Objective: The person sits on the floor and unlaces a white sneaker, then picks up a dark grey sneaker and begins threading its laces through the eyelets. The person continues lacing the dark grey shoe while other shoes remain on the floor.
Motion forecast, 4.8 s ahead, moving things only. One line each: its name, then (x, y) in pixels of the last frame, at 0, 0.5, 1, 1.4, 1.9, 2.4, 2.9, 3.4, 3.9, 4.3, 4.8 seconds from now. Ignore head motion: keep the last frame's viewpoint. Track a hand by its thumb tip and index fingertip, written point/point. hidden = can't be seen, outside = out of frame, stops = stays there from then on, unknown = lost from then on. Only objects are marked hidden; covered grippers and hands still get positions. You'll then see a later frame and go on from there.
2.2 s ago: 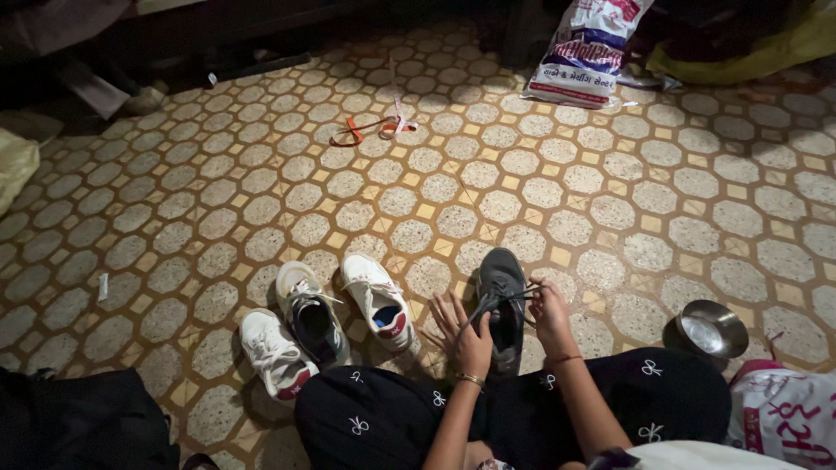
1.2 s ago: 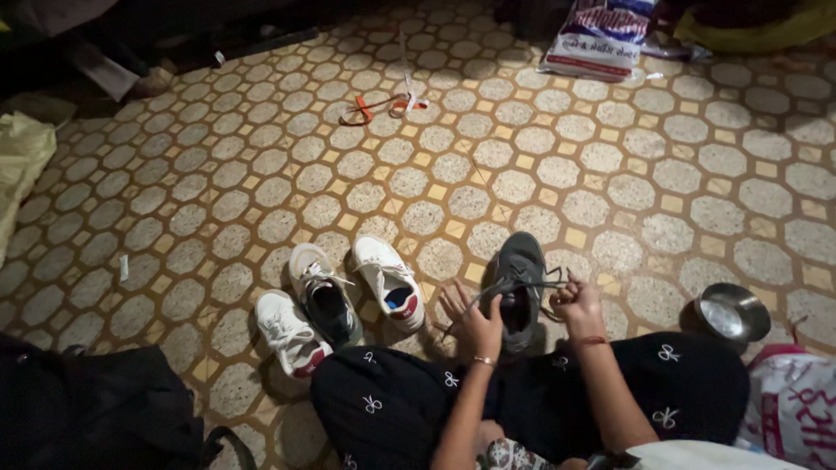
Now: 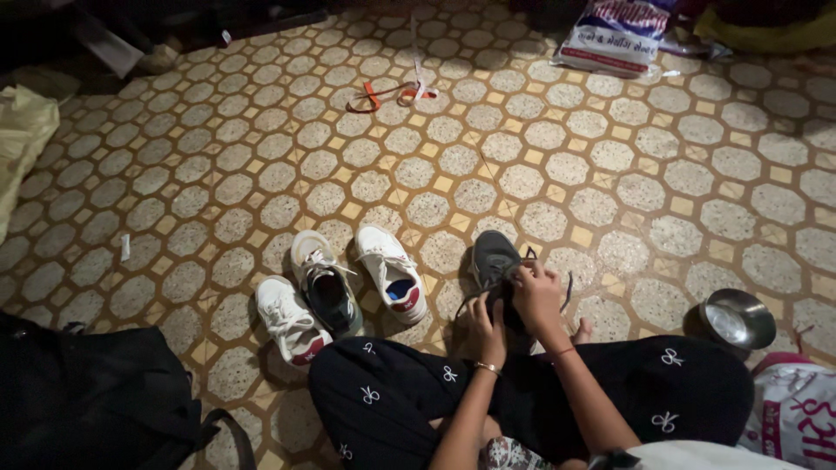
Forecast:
dark grey sneaker: (500, 281) (506, 285) (512, 282) (510, 279) (506, 283) (501, 280) (495, 276) (485, 282) (487, 285) (483, 300) (483, 307)
dark grey shoelace: (526, 265) (551, 271) (535, 271) (533, 263) (526, 268) (525, 269) (563, 291) (579, 260) (579, 260) (571, 263) (533, 320)
left hand: (499, 301)/(489, 291) (499, 299)/(483, 291) (504, 300)/(486, 294) (501, 299)/(490, 292) (485, 293)/(477, 290) (486, 296)/(482, 286) (472, 297)/(462, 294) (493, 295)/(484, 305) (506, 302)/(492, 290) (504, 307)/(494, 302) (628, 393)/(620, 383)
right hand: (519, 280)/(515, 273) (580, 253)/(584, 252) (519, 286)/(521, 268) (518, 289)/(516, 287) (516, 288)/(519, 282) (525, 280)/(529, 281) (627, 250)/(641, 238) (510, 294)/(516, 279) (508, 300)/(512, 285) stops

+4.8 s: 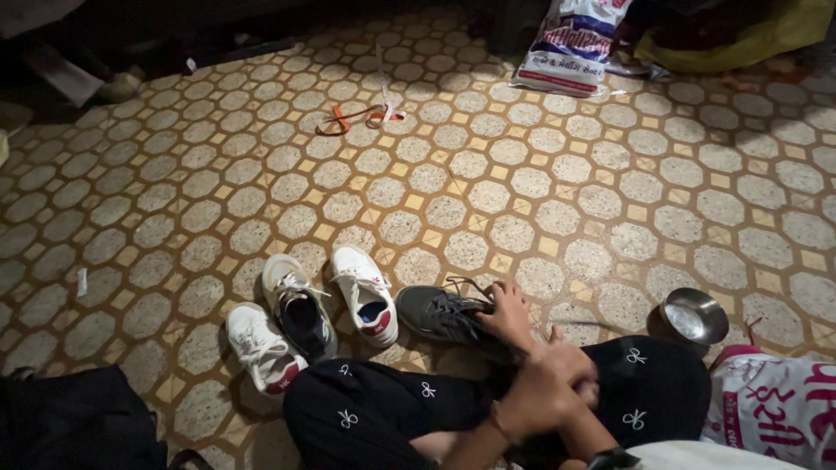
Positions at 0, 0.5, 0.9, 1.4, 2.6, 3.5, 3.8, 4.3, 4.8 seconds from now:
dark grey shoelace: (503, 326) (469, 302) (462, 300) (462, 297) stops
left hand: (593, 391)/(586, 382) (467, 303)/(465, 294) (449, 306)/(447, 301) (455, 308)/(451, 310) (452, 307)/(447, 301) (448, 303)/(445, 301) (452, 306)/(448, 302) (429, 303)/(429, 302) (455, 306)/(443, 299)
right hand: (478, 315)/(489, 292) (481, 312)/(488, 294) (477, 315)/(486, 297) (482, 309)/(486, 292) (479, 309)/(472, 296) (484, 300)/(477, 291) (480, 303)/(474, 295) (481, 299)/(480, 289) (478, 306)/(472, 290)

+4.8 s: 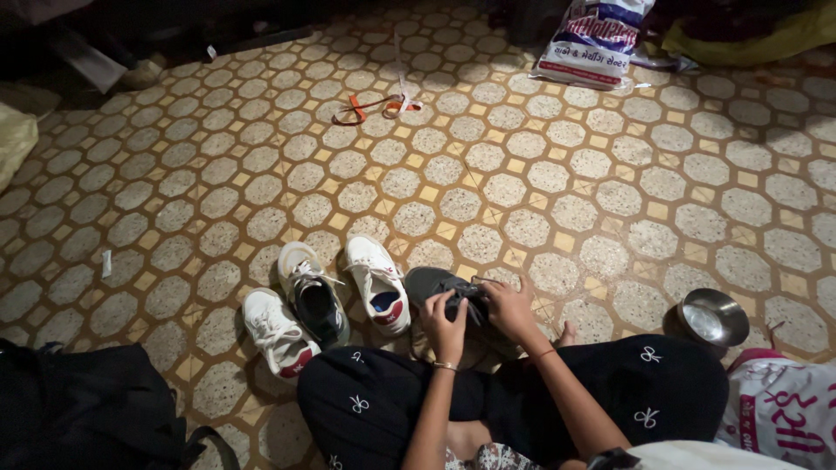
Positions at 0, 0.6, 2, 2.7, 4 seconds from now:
dark grey sneaker: (462, 302) (467, 296) (489, 298) stops
dark grey shoelace: (466, 290) (467, 285) (482, 282) (495, 281) (520, 285)
left hand: (464, 301)/(453, 294) (449, 294)/(444, 297) (477, 312)/(472, 295) stops
right hand: (488, 301)/(482, 286) (497, 299)/(496, 280) (503, 293)/(499, 290) (509, 285)/(505, 267) (548, 271)/(547, 266)

